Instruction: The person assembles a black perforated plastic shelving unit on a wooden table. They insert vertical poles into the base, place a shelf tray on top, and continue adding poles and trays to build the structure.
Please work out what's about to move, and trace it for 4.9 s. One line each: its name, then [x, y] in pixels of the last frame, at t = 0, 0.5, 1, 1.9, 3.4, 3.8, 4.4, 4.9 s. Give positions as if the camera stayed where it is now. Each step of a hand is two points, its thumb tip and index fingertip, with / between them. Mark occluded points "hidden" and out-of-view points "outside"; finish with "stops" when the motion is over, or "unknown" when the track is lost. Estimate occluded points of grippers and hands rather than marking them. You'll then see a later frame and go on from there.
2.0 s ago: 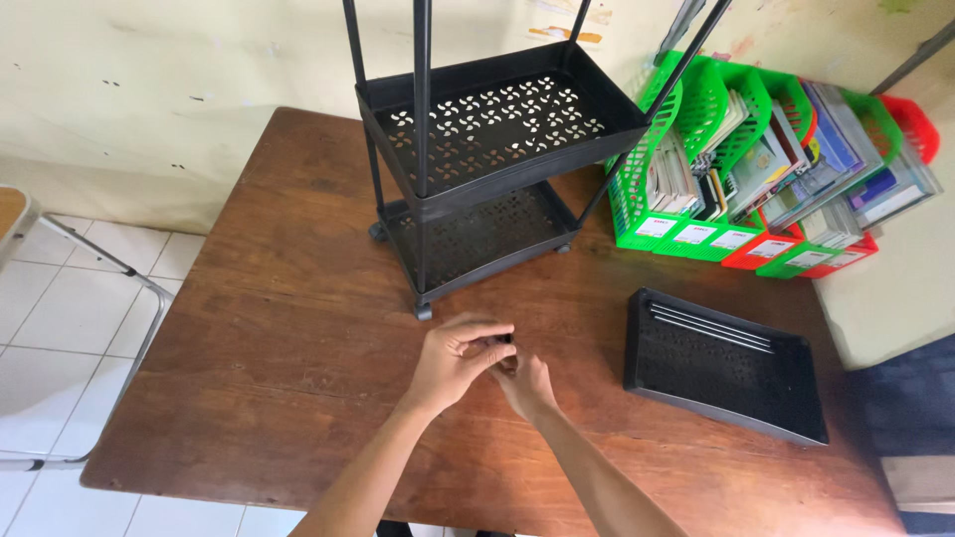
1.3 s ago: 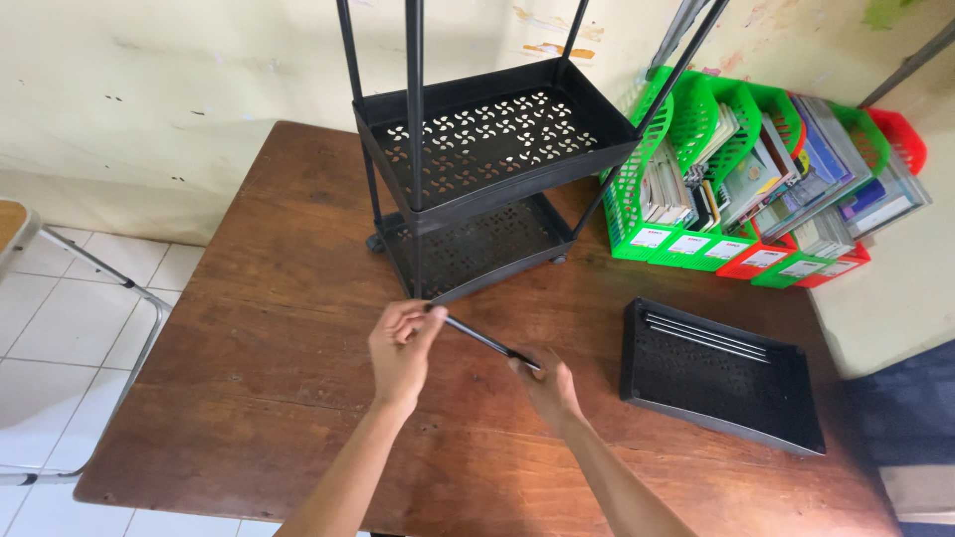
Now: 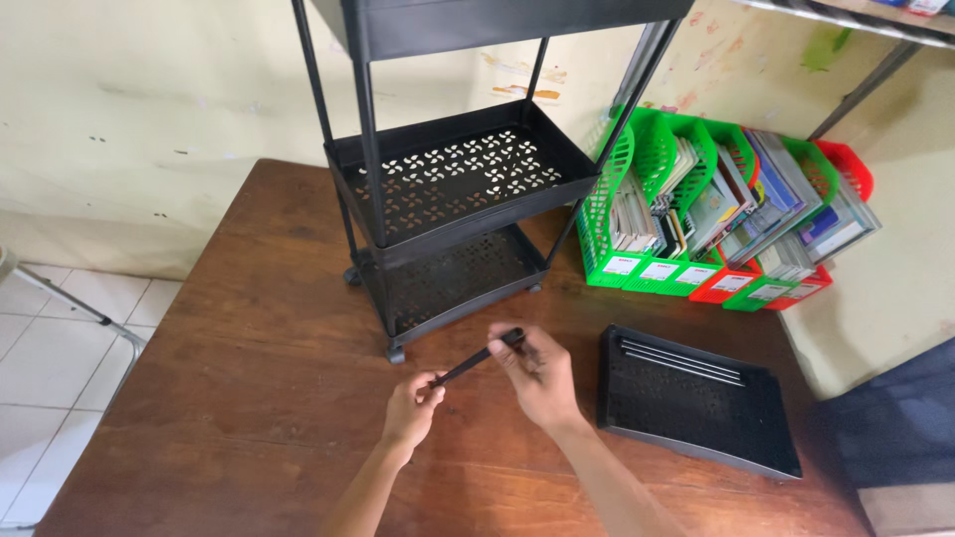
black pole: [467, 364] [527, 335] [558, 332] [632, 337] [719, 369] [761, 376] [772, 381] [699, 382]
left hand: [441, 391]/[444, 377] [460, 353]/[455, 347] [503, 324]/[495, 305] [646, 323]/[651, 298] [692, 346]/[692, 331] [803, 355]/[806, 338] [751, 384]/[741, 356] [653, 378]/[651, 364]
right hand: [493, 346]/[494, 329] [596, 313]/[608, 302] [628, 340]/[629, 345] [617, 364]/[626, 342] [762, 392]/[757, 389] [734, 401]/[725, 389] [777, 385]/[810, 377] [748, 386]/[744, 388]

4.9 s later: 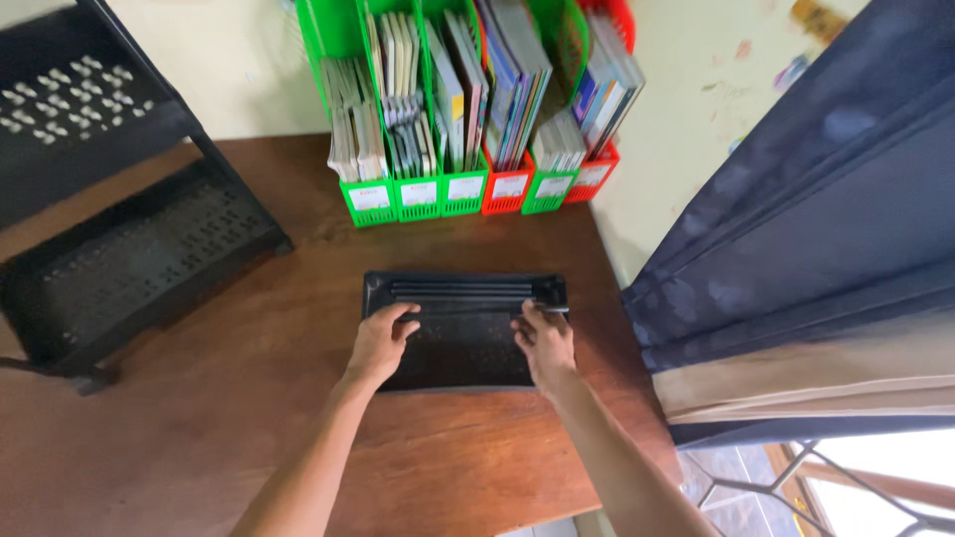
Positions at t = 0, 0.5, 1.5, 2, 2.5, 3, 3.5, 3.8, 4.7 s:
black pole: [477, 310] [478, 313] [468, 301] [452, 313] [452, 313] [452, 313] hidden hidden hidden
black three-tier perforated shelving cart: [82, 134] [82, 134] [82, 134] [82, 134] [82, 134] [82, 134] [82, 134] [82, 134] [23, 123]
left hand: [418, 321]/[415, 305] [425, 317]/[397, 300] [422, 327]/[397, 296] [401, 318]/[387, 282] [319, 270]/[301, 211] [229, 181]/[189, 83] outside outside unknown
right hand: [527, 304]/[530, 305] [528, 304]/[549, 304] [522, 316]/[541, 295] [499, 304]/[507, 277] [405, 231]/[404, 193] [305, 128]/[292, 63] outside outside unknown

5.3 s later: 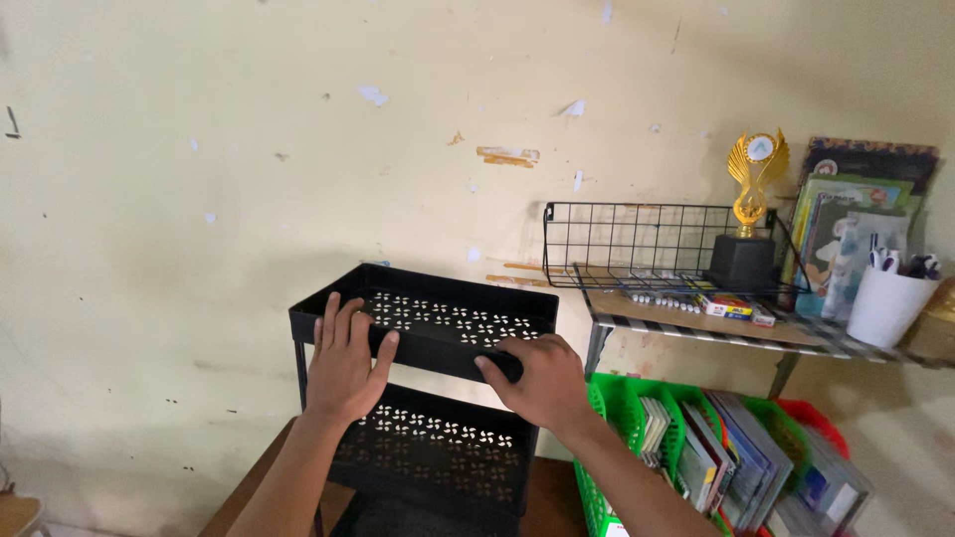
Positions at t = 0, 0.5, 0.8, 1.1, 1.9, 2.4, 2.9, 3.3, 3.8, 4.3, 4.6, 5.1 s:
left hand: [392, 336]/[369, 320] [455, 375]/[448, 335] [429, 385]/[411, 337] [405, 369]/[381, 318] [354, 313]/[362, 309] [432, 351]/[431, 332] [506, 368]/[497, 356] [500, 368]/[490, 360] [503, 364]/[495, 366] [502, 358]/[494, 357] [501, 358]/[494, 359] [514, 365]/[503, 361]
right hand: [480, 363]/[497, 355] [441, 349]/[446, 326] [403, 346]/[411, 315] [452, 348]/[457, 337] [425, 372]/[422, 349] [501, 358]/[526, 340] [492, 391]/[478, 392] [496, 382]/[477, 417] [501, 385]/[484, 422] [494, 389]/[473, 421] [500, 385]/[488, 427] [511, 387]/[496, 427]

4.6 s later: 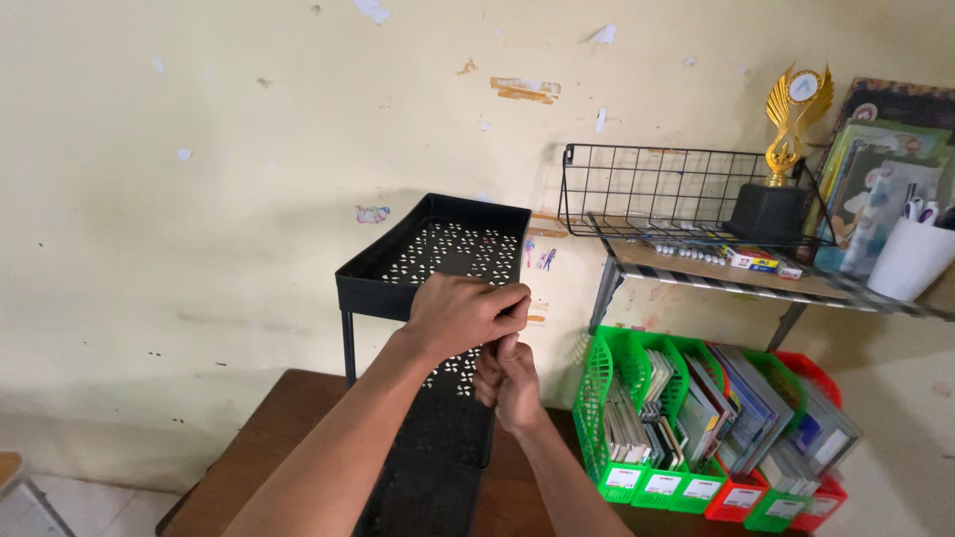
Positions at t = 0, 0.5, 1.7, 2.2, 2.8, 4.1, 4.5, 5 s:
black three-tier perforated shelving cart: [442, 391] [445, 392] [440, 391] [442, 393] [436, 388] [424, 389] [417, 389] [435, 388]
left hand: [522, 301]/[514, 302] [535, 308]/[523, 304] [525, 294]/[508, 305] [526, 297]/[512, 288] [516, 292]/[510, 293] [522, 313]/[501, 318] [487, 304]/[484, 288] [338, 282]/[349, 277]
right hand: [517, 329]/[503, 370] [528, 331]/[511, 370] [521, 351]/[502, 400] [482, 397]/[472, 432] [476, 402]/[470, 425] [501, 351]/[470, 377] [490, 359]/[458, 373] [573, 329]/[599, 318]

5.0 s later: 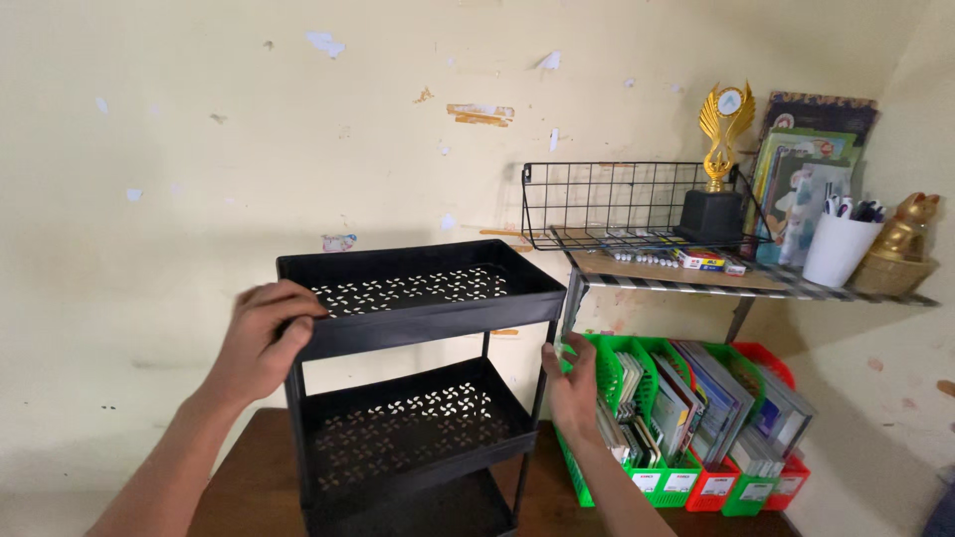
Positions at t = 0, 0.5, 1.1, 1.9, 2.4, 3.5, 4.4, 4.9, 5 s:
black three-tier perforated shelving cart: [415, 421] [396, 420] [385, 418] [386, 412] [385, 407] [382, 418] [379, 407] stops
left hand: [310, 322]/[321, 316] [460, 352]/[453, 310] [524, 343]/[498, 351] [511, 335]/[477, 355] [510, 329]/[478, 349] [503, 335]/[468, 361] [503, 321]/[466, 350] [498, 313]/[465, 344] [496, 314]/[463, 343]
right hand: [547, 348]/[571, 335] [516, 369]/[504, 371] [499, 378]/[482, 375] [486, 381]/[467, 378] [495, 387]/[465, 405] [497, 394]/[478, 440] [493, 418]/[470, 460] [479, 415]/[456, 443] [487, 413]/[464, 450]

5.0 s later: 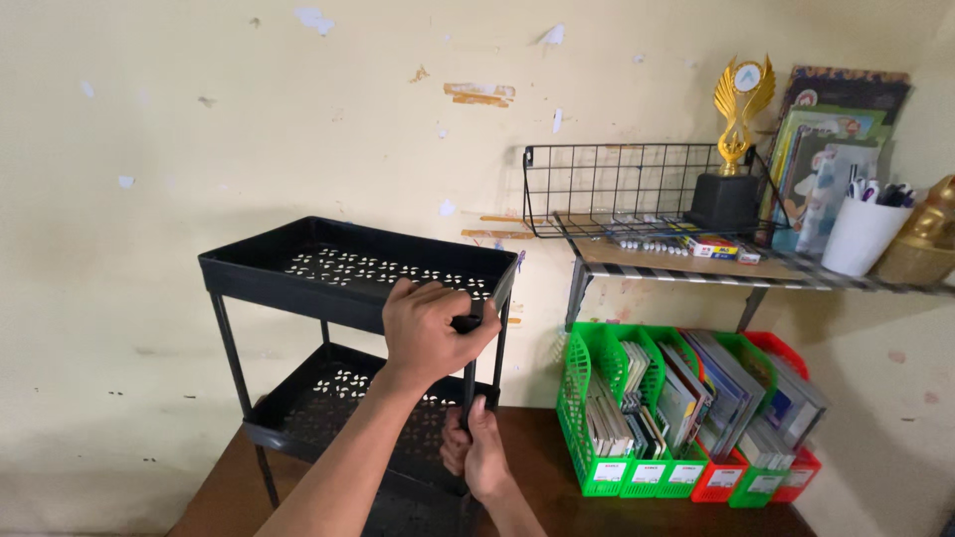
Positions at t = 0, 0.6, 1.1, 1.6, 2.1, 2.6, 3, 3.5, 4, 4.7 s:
black three-tier perforated shelving cart: [363, 400] [368, 396] [367, 399] [367, 398] [374, 392] [378, 401] [375, 394] [362, 402] [379, 389] [370, 404]
left hand: [489, 304]/[454, 335] [504, 300]/[465, 327] [507, 310]/[465, 337] [487, 312]/[472, 337] [398, 319]/[397, 337] [333, 308]/[342, 320] [292, 301]/[302, 288] [460, 343]/[426, 296] [330, 324]/[318, 309] [224, 313]/[196, 275]
right hand: [485, 403]/[461, 441] [500, 405]/[481, 449] [504, 407]/[486, 447] [502, 403]/[474, 433] [504, 315]/[533, 277] [450, 316]/[460, 290] [451, 364]/[425, 302] [467, 367]/[453, 292] [490, 328]/[488, 271] [511, 325]/[516, 273]

